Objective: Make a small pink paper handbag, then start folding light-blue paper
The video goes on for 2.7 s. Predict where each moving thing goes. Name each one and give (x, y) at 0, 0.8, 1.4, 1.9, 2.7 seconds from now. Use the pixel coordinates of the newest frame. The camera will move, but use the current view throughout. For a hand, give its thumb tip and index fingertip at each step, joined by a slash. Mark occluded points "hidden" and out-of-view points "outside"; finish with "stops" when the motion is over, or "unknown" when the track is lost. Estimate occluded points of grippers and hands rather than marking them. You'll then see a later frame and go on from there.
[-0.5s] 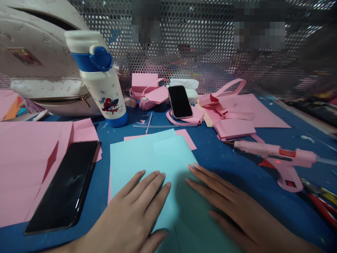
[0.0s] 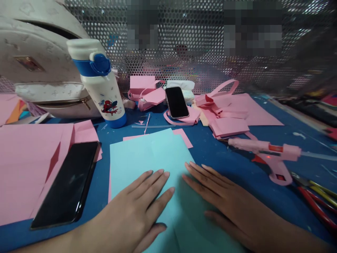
left hand: (162, 223)/(173, 190) outside/(193, 247) outside/(193, 249) stops
right hand: (200, 211)/(183, 177) outside/(207, 214) outside/(207, 213) (181, 168)/(176, 147) (227, 232)/(204, 198)

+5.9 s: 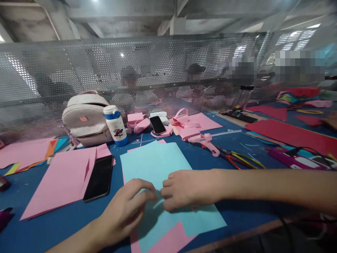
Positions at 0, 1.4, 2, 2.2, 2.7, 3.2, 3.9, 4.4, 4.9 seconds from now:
folded light-blue paper: (182, 181) (145, 161) (174, 187) (177, 178) (167, 171) (168, 172) (180, 186) (177, 188) (178, 189)
left hand: (141, 200)/(157, 200) (141, 169)/(146, 162) (142, 151)/(142, 147) (136, 146)/(142, 149) (143, 156)/(141, 168) (145, 157)/(143, 172) (168, 165)/(168, 165) (158, 161)/(161, 165) (152, 159)/(153, 162)
right hand: (184, 211)/(172, 208) (144, 164)/(142, 161) (159, 169)/(164, 165) (165, 158)/(164, 160) (168, 160)/(163, 162) (168, 156)/(180, 165) (169, 167)/(179, 175) (170, 165)/(173, 171) (170, 167)/(174, 172)

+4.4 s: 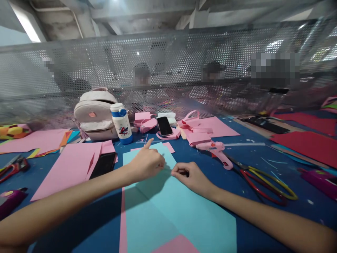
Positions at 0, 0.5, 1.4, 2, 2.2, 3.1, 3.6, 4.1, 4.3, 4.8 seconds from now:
folded light-blue paper: (176, 199) (177, 201) (177, 198) (173, 194) (164, 190) (152, 172) (152, 176) (154, 178) (160, 183) (152, 176)
left hand: (159, 166)/(162, 170) (152, 163)/(153, 166) (168, 174)/(161, 176) (160, 171)/(160, 175) (153, 162)/(151, 165) (142, 147)/(137, 152) (146, 152)/(141, 157) (148, 155)/(144, 159) (153, 158)/(151, 163) (148, 154)/(145, 158)
right hand: (171, 173)/(174, 179) (171, 175)/(175, 181) (169, 176)/(176, 182) (164, 173)/(170, 178) (165, 169)/(170, 174) (200, 179)/(211, 187) (180, 165)/(174, 159) (159, 161)/(158, 164) (159, 162)/(161, 166) (161, 160)/(165, 163)

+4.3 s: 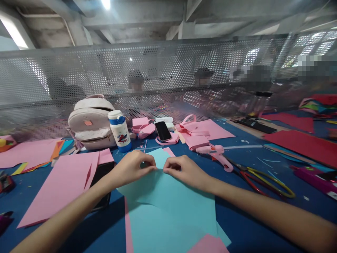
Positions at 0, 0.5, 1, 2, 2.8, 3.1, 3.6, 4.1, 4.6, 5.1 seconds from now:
folded light-blue paper: (166, 193) (156, 186) (141, 171) (138, 170) (140, 174) (161, 192) (166, 195) (140, 169) (122, 157) (150, 181)
left hand: (156, 167)/(155, 172) (151, 163)/(148, 167) (138, 149)/(134, 154) (136, 147)/(131, 152) (142, 152)/(139, 156) (155, 164)/(154, 169) (160, 168)/(160, 173) (137, 147)/(135, 151) (124, 140)/(123, 143) (152, 157)/(151, 162)
right hand: (163, 170)/(165, 175) (165, 168)/(169, 171) (167, 160)/(172, 163) (167, 161)/(172, 164) (166, 164)/(168, 166) (167, 158)/(164, 169) (163, 171)/(166, 172) (168, 161)/(170, 162) (169, 156)/(172, 158) (167, 161)/(164, 162)

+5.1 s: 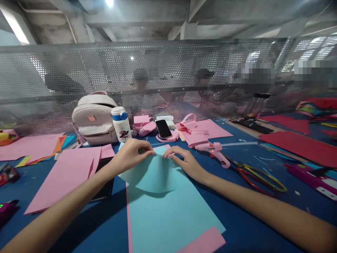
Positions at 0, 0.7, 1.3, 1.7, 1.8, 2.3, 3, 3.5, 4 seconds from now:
folded light-blue paper: (152, 172) (168, 187) (159, 196) stops
left hand: (154, 150)/(153, 156) (130, 161)/(120, 171) (118, 174)/(106, 184) (128, 191)/(135, 180) (138, 210)/(147, 187) (158, 203)/(162, 190) (152, 204)/(154, 181) (156, 207)/(164, 194) (155, 207)/(162, 194)
right hand: (168, 155)/(165, 156) (187, 164)/(192, 171) (194, 169)/(198, 175) (188, 171)/(181, 168) (183, 183)/(174, 174) (167, 199)/(158, 179) (168, 185)/(162, 176) (162, 186)/(151, 177) (134, 188)/(126, 181)

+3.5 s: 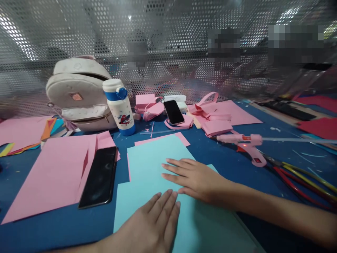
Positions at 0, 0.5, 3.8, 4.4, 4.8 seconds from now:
right hand: (175, 190)/(162, 177) (141, 192)/(129, 182) unknown

